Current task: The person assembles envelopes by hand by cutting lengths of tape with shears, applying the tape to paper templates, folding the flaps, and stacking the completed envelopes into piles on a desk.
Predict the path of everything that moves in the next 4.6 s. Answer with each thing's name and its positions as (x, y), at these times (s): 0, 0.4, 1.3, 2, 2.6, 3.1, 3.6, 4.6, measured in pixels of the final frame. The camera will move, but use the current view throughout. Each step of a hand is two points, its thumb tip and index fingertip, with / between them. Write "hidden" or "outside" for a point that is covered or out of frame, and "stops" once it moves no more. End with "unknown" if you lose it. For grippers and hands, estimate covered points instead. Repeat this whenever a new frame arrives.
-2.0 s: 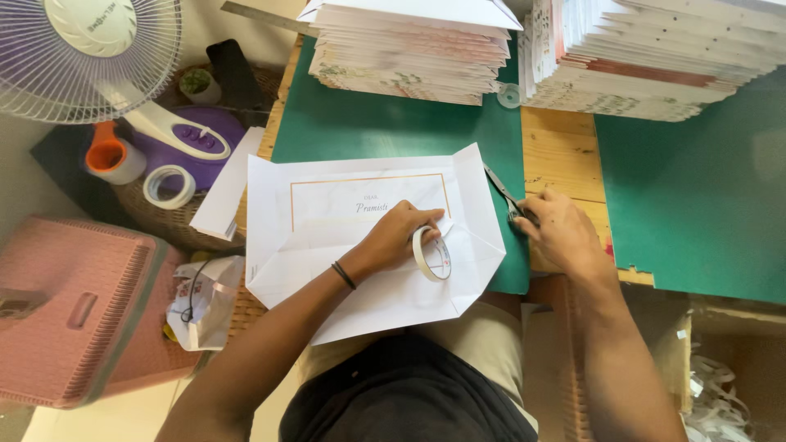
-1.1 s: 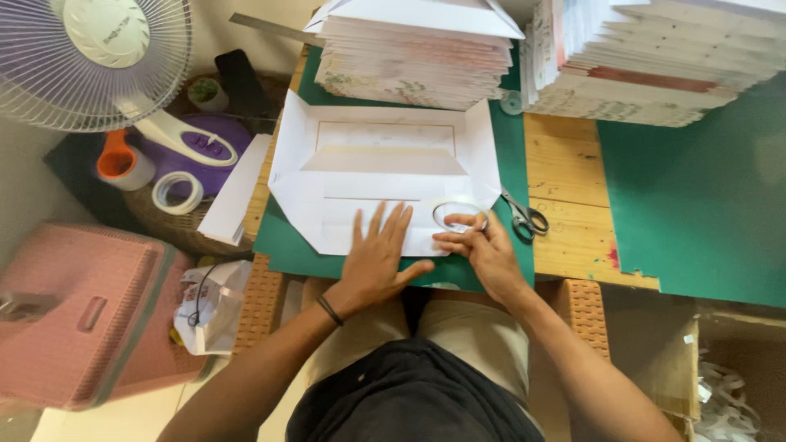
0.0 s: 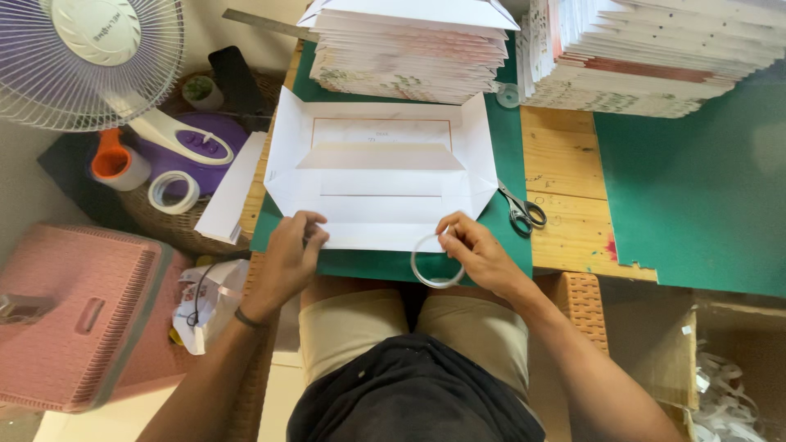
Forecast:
white tape roll: (438, 260) (451, 266) (484, 264) (466, 246) (467, 221) (447, 217) (453, 252) (546, 186)
black-handled scissors: (518, 209) (518, 209) (518, 209) (515, 204) (521, 204) (526, 200) (497, 207) (497, 207)
white printed envelope (Pramesti): (381, 174) (384, 172) (388, 174) (383, 172) (380, 173) (380, 173) (379, 172) (390, 201)
left hand: (324, 233)/(322, 222) (318, 237)/(318, 226) (324, 243)/(310, 208) (452, 227)/(446, 239) (455, 212)/(443, 234) (440, 205)/(437, 228) (439, 239)/(437, 235) (349, 232)/(335, 208)
right hand: (439, 237)/(434, 236) (439, 246)/(431, 245) (469, 246)/(458, 241) (519, 216)/(527, 199) (540, 220)/(524, 190) (548, 215)/(534, 185) (463, 260)/(460, 269) (335, 176)/(333, 169)

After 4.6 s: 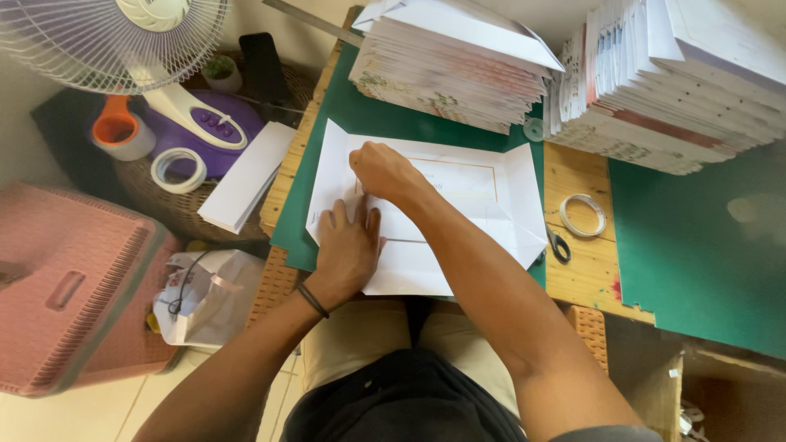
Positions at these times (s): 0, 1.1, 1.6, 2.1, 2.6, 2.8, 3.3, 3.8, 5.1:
white printed envelope (Pramesti): (427, 215) (426, 214) (421, 191) (420, 199) (425, 198) (425, 199) (424, 194) (420, 205) (429, 191)
white tape backing strip: hidden hidden hidden hidden hidden (349, 257) (520, 268) hidden hidden
left hand: (382, 240)/(373, 213) (378, 238)/(370, 214) (362, 206)/(353, 173) (364, 208)/(356, 179) (365, 208)/(357, 181) (365, 209)/(357, 183) (364, 212)/(354, 183) (361, 215)/(353, 184) (229, 206)/(218, 186)
right hand: (368, 180)/(367, 173) (436, 172)/(429, 179) (418, 245)/(417, 242) (340, 261)/(345, 257) (348, 262)/(350, 260) (353, 260)/(352, 258) (568, 253)/(540, 261) unknown

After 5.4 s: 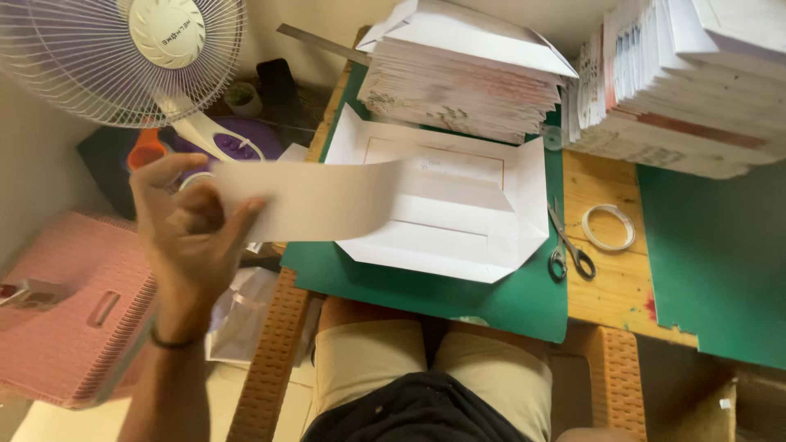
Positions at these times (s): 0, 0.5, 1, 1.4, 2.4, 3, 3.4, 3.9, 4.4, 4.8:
white printed envelope (Pramesti): (440, 199) (427, 193) (423, 193) (423, 194) (422, 193) (424, 197) (412, 195) (422, 198) (426, 198) (424, 210)
white rectangular card strip: (313, 200) (417, 218) (420, 218) (421, 219) (422, 219) (426, 218) (410, 219) (424, 222) (431, 227) (419, 232)
left hand: (260, 199)/(218, 162) (346, 220)/(345, 198) (346, 227)/(351, 204) (343, 226)/(351, 202) (342, 224)/(349, 205) (433, 256)/(416, 220) (424, 246)/(397, 214) (357, 204)/(337, 170) (339, 209)/(359, 179) (371, 275)/(352, 217)
right hand: (428, 337)/(423, 313) (471, 243)/(475, 216) (497, 240)/(498, 223) (496, 242)/(502, 224) (492, 238)/(501, 217) (482, 238)/(488, 201) (474, 235)/(463, 227) (369, 232)/(387, 234) (367, 236)/(389, 240) (459, 235)/(464, 212)

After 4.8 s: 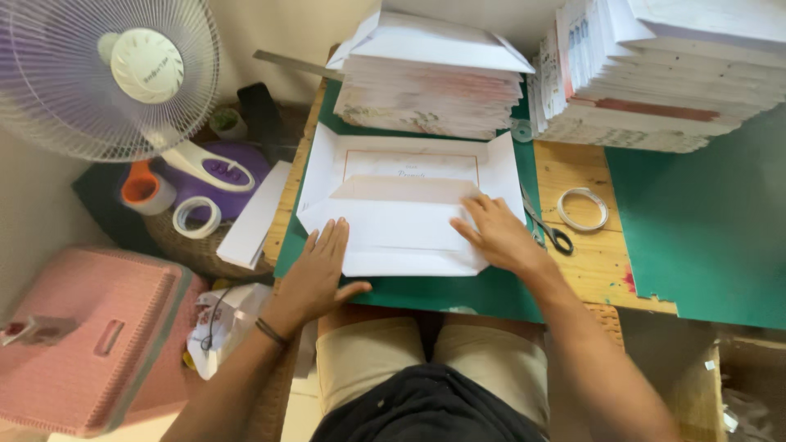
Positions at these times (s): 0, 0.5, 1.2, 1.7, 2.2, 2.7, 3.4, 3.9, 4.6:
white printed envelope (Pramesti): (411, 205) (412, 190) (409, 183) (617, 210) (692, 250) (692, 250) (692, 250) hidden hidden
white printed envelope (Shiny): (432, 43) (432, 43) (432, 43) (432, 43) (432, 43) (413, 42) (403, 225) (405, 242) (396, 238)
left hand: (365, 271)/(344, 216) (400, 213)/(365, 159) (375, 228)/(351, 176) (363, 215)/(336, 181) (367, 228)/(357, 211) (368, 235)/(362, 215) (337, 236)/(326, 216) (343, 288)/(321, 236) (333, 239)/(332, 203)
right hand: (448, 229)/(453, 207) (436, 195)/(449, 171) (426, 213)/(446, 174) (583, 240)/(604, 235) (564, 173)/(578, 152) (416, 119)/(436, 81) (467, 265)/(473, 255) (471, 278)/(482, 239) (556, 224)/(564, 213)

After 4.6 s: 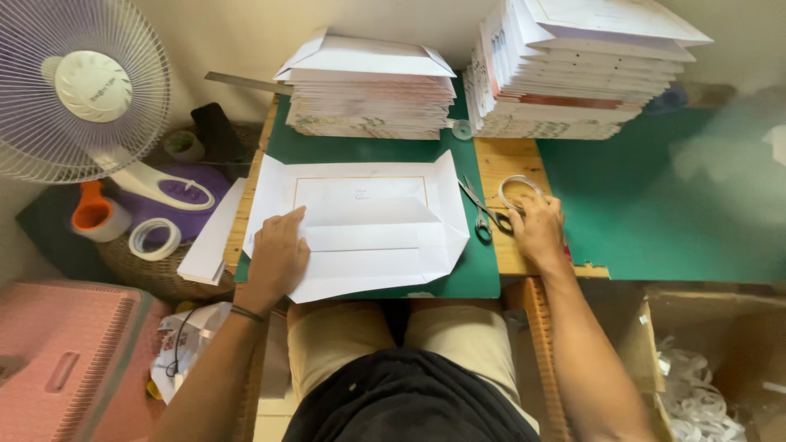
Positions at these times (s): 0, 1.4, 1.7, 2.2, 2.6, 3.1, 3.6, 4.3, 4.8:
white tape roll: (521, 195) (457, 283) (444, 265) (482, 262) (492, 265) (451, 248) (408, 217) (400, 267) (399, 273)
black-handled scissors: (483, 212) (483, 212) (483, 212) (483, 212) (483, 212) (492, 201) (510, 208) (457, 235) (493, 208)
white printed envelope (Shiny): (359, 226) (391, 282) (388, 274) (391, 274) (395, 276) (390, 284) (355, 269) stops
left hand: (306, 243)/(301, 209) (334, 288)/(324, 276) (326, 274)/(315, 265) (330, 271)/(297, 230) (391, 277)/(402, 263) (432, 240)/(435, 247) (392, 212)/(399, 229) (405, 256)/(406, 250) (404, 273)/(406, 259)
right hand: (510, 209)/(517, 199) (452, 274)/(443, 273) (438, 255)/(430, 251) (471, 253)/(462, 251) (476, 256)/(466, 250) (500, 217)/(508, 207) (519, 243)/(509, 217) (471, 256)/(472, 237) (425, 295)/(422, 276)

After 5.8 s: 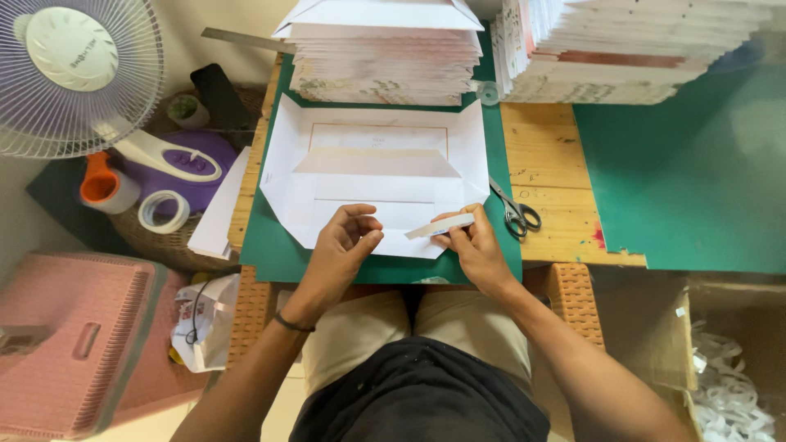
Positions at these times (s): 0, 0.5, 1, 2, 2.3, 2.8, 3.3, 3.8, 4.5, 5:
white tape roll: (450, 223) (422, 235) (445, 269) (462, 276) (451, 251) (445, 221) (449, 226) (435, 229) (517, 175) (491, 173)
black-handled scissors: (513, 210) (513, 210) (513, 210) (513, 210) (510, 207) (535, 205) (486, 222) (523, 177) (491, 206) (491, 206)
white printed envelope (Shiny): (375, 179) (375, 179) (377, 178) (377, 174) (376, 176) (368, 175) (366, 173) (362, 167) (364, 174) (366, 198)
left hand: (381, 233)/(378, 213) (339, 222)/(334, 211) (310, 244)/(307, 228) (440, 269)/(438, 249) (440, 228)/(435, 241) (438, 213)/(429, 242) (438, 213)/(439, 223) (431, 213)/(426, 236) (380, 206)/(351, 173) (332, 232)/(300, 198)
right hand: (451, 224)/(454, 221) (442, 231)/(444, 219) (433, 251)/(426, 247) (459, 262)/(461, 244) (508, 224)/(521, 206) (543, 220)/(542, 199) (515, 226)/(494, 209) (528, 209)/(533, 177) (502, 195)/(505, 193) (377, 198)/(364, 173)

